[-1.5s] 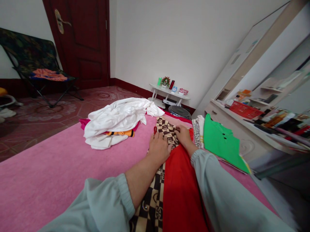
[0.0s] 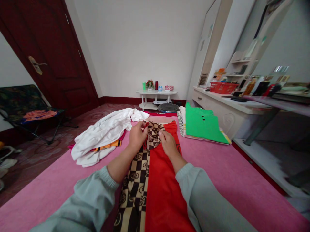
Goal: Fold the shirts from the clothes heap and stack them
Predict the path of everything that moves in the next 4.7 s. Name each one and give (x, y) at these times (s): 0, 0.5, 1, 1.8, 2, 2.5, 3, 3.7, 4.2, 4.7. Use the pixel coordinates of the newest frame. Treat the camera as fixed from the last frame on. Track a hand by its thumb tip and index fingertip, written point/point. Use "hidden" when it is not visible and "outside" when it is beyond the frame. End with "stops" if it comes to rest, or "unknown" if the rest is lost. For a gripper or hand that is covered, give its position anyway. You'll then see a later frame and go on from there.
red and brown checkered shirt: (153, 169) (153, 169) (154, 171) (155, 171) (155, 171) (154, 170) (156, 178) (149, 195) (146, 223) (158, 165)
left hand: (146, 128)/(147, 127) (159, 146)/(157, 145) (154, 144)/(154, 136) (154, 146)/(160, 135) (155, 146)/(160, 132) (155, 144)/(156, 130) (146, 143)/(151, 134) outside unknown
right hand: (160, 132)/(157, 131) (162, 137)/(160, 137) (160, 137)/(159, 133) (162, 137)/(160, 134) (163, 136)/(162, 134) (159, 136)/(160, 130) (159, 152)/(160, 141) outside outside (171, 138)/(174, 131)

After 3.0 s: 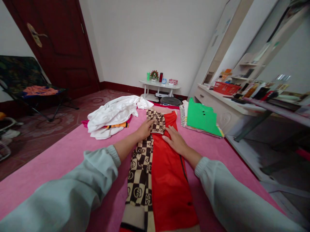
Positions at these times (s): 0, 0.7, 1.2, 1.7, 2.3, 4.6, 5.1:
red and brown checkered shirt: (157, 157) (157, 162) (156, 176) (160, 146) (161, 146) (152, 135) (137, 126)
left hand: (151, 128)/(156, 121) (121, 223)/(147, 192) unknown
right hand: (163, 136)/(164, 127) (185, 214)/(171, 188) outside (174, 125)/(177, 121) (174, 129)/(172, 125) unknown

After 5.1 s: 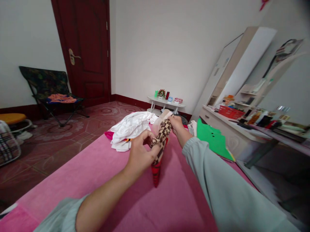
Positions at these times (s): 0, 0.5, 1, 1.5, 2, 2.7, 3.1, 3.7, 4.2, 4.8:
red and brown checkered shirt: (160, 143) (168, 163) (171, 165) (169, 167) (176, 165) (174, 170) (176, 171) (174, 166) (174, 165) (173, 167)
left hand: (156, 145)/(154, 145) (181, 196)/(188, 199) (167, 168)/(168, 168) (152, 163)/(146, 165) (157, 156)/(153, 158) (158, 140)/(155, 135) (160, 139)/(158, 140) (165, 137)/(163, 140) (177, 154)/(172, 156) (168, 149)/(163, 141)
right hand: (168, 118)/(167, 117) (188, 148)/(190, 149) (189, 152)/(193, 148) (186, 154)/(191, 146) (168, 176)/(167, 168) (182, 152)/(181, 149) (189, 147)/(190, 145) (187, 142)/(187, 144) (180, 144)/(182, 149) (180, 148)/(181, 142)

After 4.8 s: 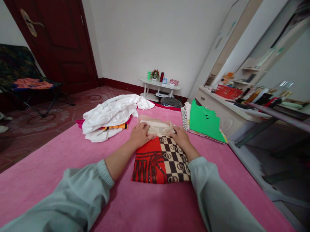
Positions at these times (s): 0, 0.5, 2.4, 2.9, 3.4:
red and brown checkered shirt: (161, 153) (161, 148) (171, 157) (201, 133) (232, 109)
left hand: (155, 134)/(151, 126) (143, 138)/(141, 132) (160, 153)/(165, 145) (157, 123)/(158, 121) (156, 131)/(155, 124)
right hand: (170, 132)/(172, 126) (186, 144)/(188, 139) (170, 149)/(166, 146) unknown

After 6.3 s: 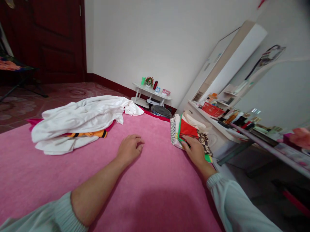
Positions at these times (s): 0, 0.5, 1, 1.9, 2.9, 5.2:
red and brown checkered shirt: (195, 133) (196, 133) (197, 137) (198, 141) stops
white shirt: (85, 117) (85, 117) (85, 117) (85, 117) (85, 117) (157, 157)
left hand: (142, 145)/(145, 143) (142, 144)/(145, 143) (142, 145)/(144, 143) (141, 145)/(144, 141) (114, 140)/(119, 127) (127, 156)/(130, 154)
right hand: (182, 142)/(181, 137) (184, 141)/(181, 139) (217, 150)/(218, 148) (138, 177)/(143, 158) (139, 179)/(136, 170) (194, 166)/(193, 158)

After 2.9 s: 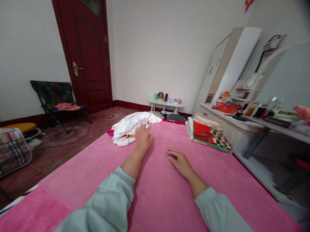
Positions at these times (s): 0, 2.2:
white shirt: (133, 123) (178, 144)
left hand: (150, 135)/(151, 128) (159, 146)/(160, 145)
right hand: (169, 157)/(166, 153) (206, 147)/(205, 143)

